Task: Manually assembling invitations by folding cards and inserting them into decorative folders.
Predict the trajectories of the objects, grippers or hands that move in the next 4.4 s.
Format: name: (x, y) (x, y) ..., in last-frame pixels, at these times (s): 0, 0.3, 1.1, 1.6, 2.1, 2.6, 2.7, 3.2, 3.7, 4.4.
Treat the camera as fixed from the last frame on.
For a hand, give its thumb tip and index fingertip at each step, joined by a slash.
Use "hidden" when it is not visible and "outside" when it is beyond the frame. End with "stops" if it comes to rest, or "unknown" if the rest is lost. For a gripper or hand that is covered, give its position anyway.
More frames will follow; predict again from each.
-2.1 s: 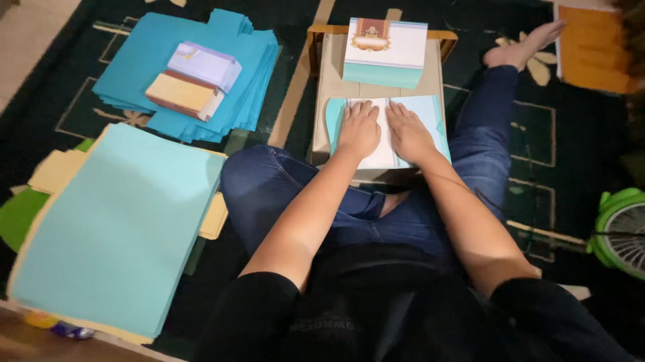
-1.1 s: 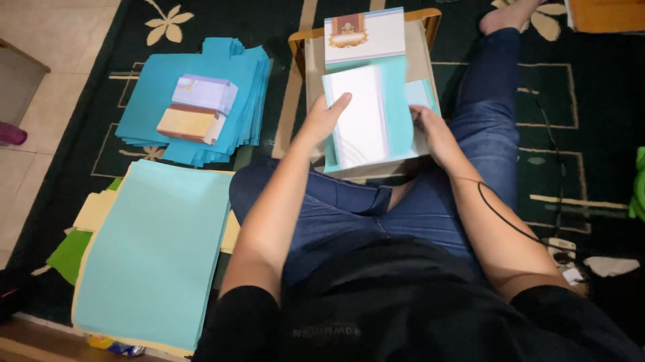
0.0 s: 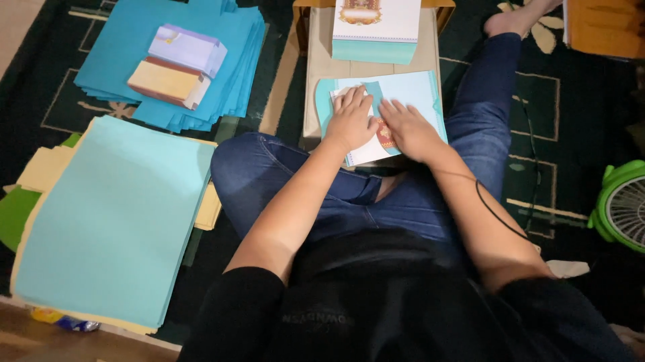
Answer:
white and turquoise invitation card: (372, 126) (370, 127) (369, 122) (365, 117) (367, 120) (369, 122) (368, 120) (383, 94) outside (382, 13)
white and turquoise invitation card: (413, 95) (413, 95) (413, 95) (413, 95) (413, 95) (413, 95) (413, 95) (413, 95) (413, 95) (381, 104)
left hand: (375, 121)/(370, 100) (362, 110)/(363, 104) (365, 101)/(367, 103) (366, 108)/(358, 86) (360, 106)/(356, 87) (360, 111)/(354, 89) (362, 113)/(354, 89) (358, 123)/(361, 118) (386, 200)/(371, 198) (367, 205)/(349, 208)
right hand: (394, 130)/(379, 107) (397, 129)/(385, 117) (401, 116)/(406, 104) (388, 124)/(385, 106) (368, 107)/(363, 87) (368, 113)/(364, 92) (379, 124)/(376, 101) (435, 89)/(423, 78) (421, 1)/outside (431, 79)/(444, 79)

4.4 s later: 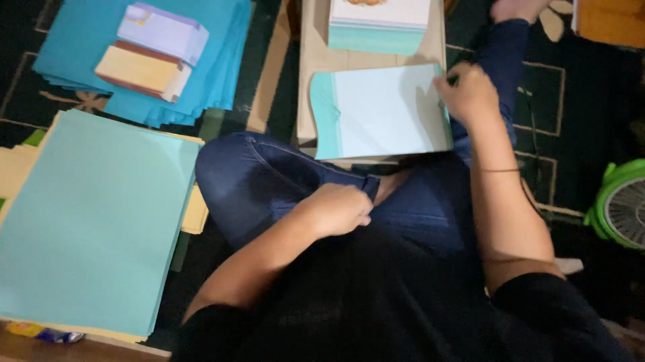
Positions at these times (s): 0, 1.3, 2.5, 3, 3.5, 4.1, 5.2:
white and turquoise invitation card: (383, 112) (426, 187) (373, 151) (407, 169) (404, 141) (387, 188) (395, 184)
left hand: (369, 221)/(350, 225) (392, 98)/(399, 104) (365, 110)/(364, 88) (378, 143)/(396, 112) (343, 62)/(341, 69) (374, 119)/(373, 98) (368, 119)/(360, 92)
right hand: (436, 80)/(448, 79) (406, 137)/(399, 111) (372, 103)/(375, 78) (433, 105)/(433, 86) (419, 112)/(413, 100) (382, 144)/(381, 122) (371, 137)/(380, 101)

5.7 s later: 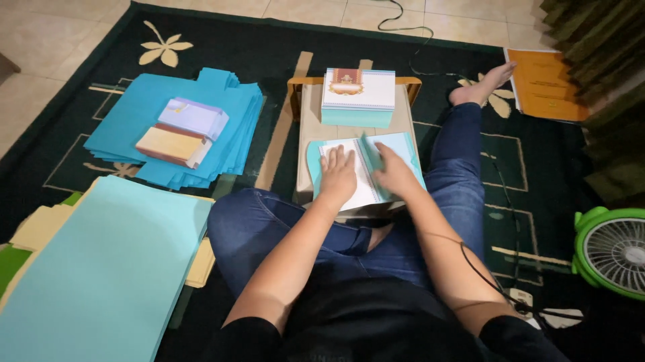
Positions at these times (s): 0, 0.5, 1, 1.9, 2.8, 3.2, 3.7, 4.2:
white and turquoise invitation card: (361, 173) (361, 173) (359, 173) (360, 171) (365, 151) (371, 97) (362, 86) (358, 91)
white and turquoise invitation card: (399, 149) (399, 149) (399, 149) (399, 149) (399, 149) (399, 149) (399, 149) (374, 150)
left hand: (349, 169)/(351, 152) (361, 170)/(366, 169) (355, 163)/(350, 146) (345, 163)/(338, 145) (346, 180)/(352, 169) (342, 96)/(327, 76) (350, 107)/(338, 94) (380, 182)/(377, 166)
right hand: (376, 173)/(375, 142) (389, 162)/(384, 159) (368, 178)/(361, 165) (356, 159)/(352, 141) (401, 149)/(394, 140) (405, 107)/(412, 111) (382, 98)/(397, 84) (414, 175)/(424, 169)

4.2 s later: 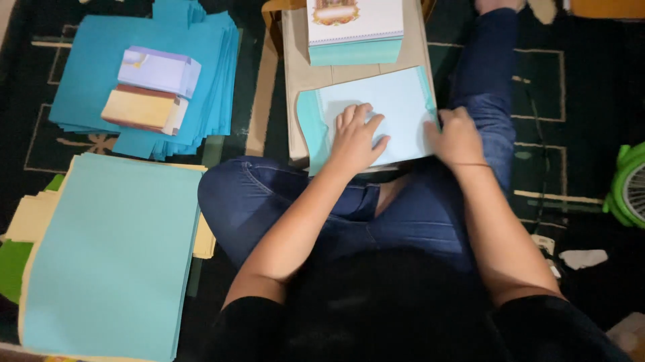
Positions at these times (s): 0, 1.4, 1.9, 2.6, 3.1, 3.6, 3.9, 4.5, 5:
white and turquoise invitation card: (375, 117) (367, 115) (350, 122) (356, 130) (353, 132) (326, 149) (353, 125) (343, 138) (350, 133)
left hand: (386, 140)/(381, 120) (365, 112)/(360, 117) (350, 126)/(327, 94) (347, 123)/(345, 101) (360, 156)/(377, 112) (354, 162)/(358, 125) (339, 101)/(336, 81) (346, 133)/(337, 107) (348, 135)/(347, 111)
right hand: (427, 124)/(439, 114) (375, 162)/(367, 142) (372, 152)/(366, 133) (355, 115)/(355, 91) (377, 153)/(389, 120) (411, 132)/(421, 105) (412, 137)/(424, 106) (356, 157)/(354, 146) (356, 113)/(345, 91)

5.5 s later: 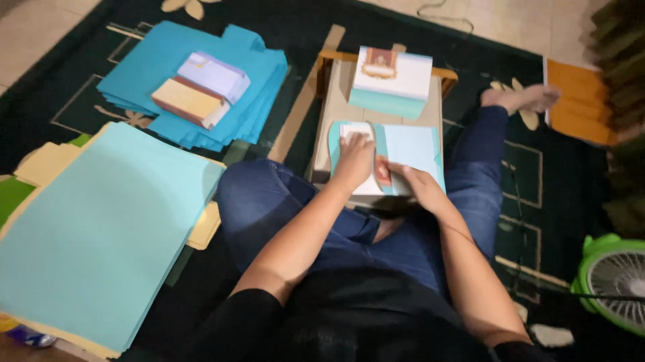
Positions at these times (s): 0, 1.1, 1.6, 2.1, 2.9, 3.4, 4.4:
white and turquoise invitation card: (373, 161) (373, 159) (371, 160) (369, 147) (401, 71) (395, 74) (395, 74)
left hand: (367, 157)/(374, 146) (378, 157)/(377, 145) (372, 158)/(367, 142) (367, 174)/(367, 176) (381, 97)/(373, 62) (393, 132)/(392, 117) (395, 132)/(385, 142)
right hand: (405, 163)/(387, 166) (383, 160)/(378, 150) (392, 183)/(382, 159) (415, 161)/(407, 153) (428, 84)/(442, 67) (445, 137)/(450, 127) (399, 183)/(395, 157)

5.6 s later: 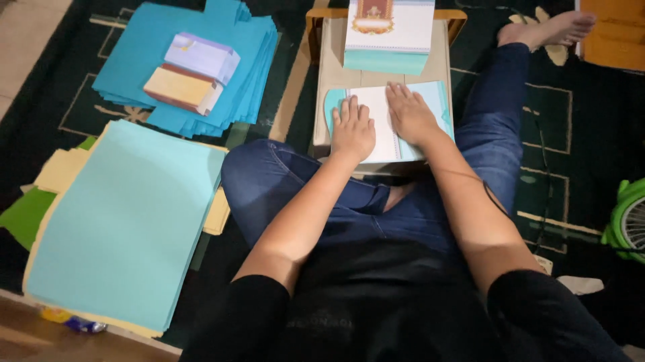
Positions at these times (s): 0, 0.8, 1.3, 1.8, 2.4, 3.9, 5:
white and turquoise invitation card: (381, 125) (384, 125) (379, 132) (373, 128) (373, 131) (372, 129) (374, 110)
left hand: (373, 121)/(364, 110) (385, 157)/(409, 114) (378, 96)/(380, 85) (360, 120)/(366, 94) (373, 128)/(372, 108) (376, 118)/(371, 98) (368, 143)/(373, 142)
right hand: (390, 108)/(387, 90) (449, 111)/(441, 99) (447, 117)/(437, 105) (395, 134)/(388, 126) (381, 117)/(375, 96) (391, 142)/(385, 120) (425, 113)/(407, 105)

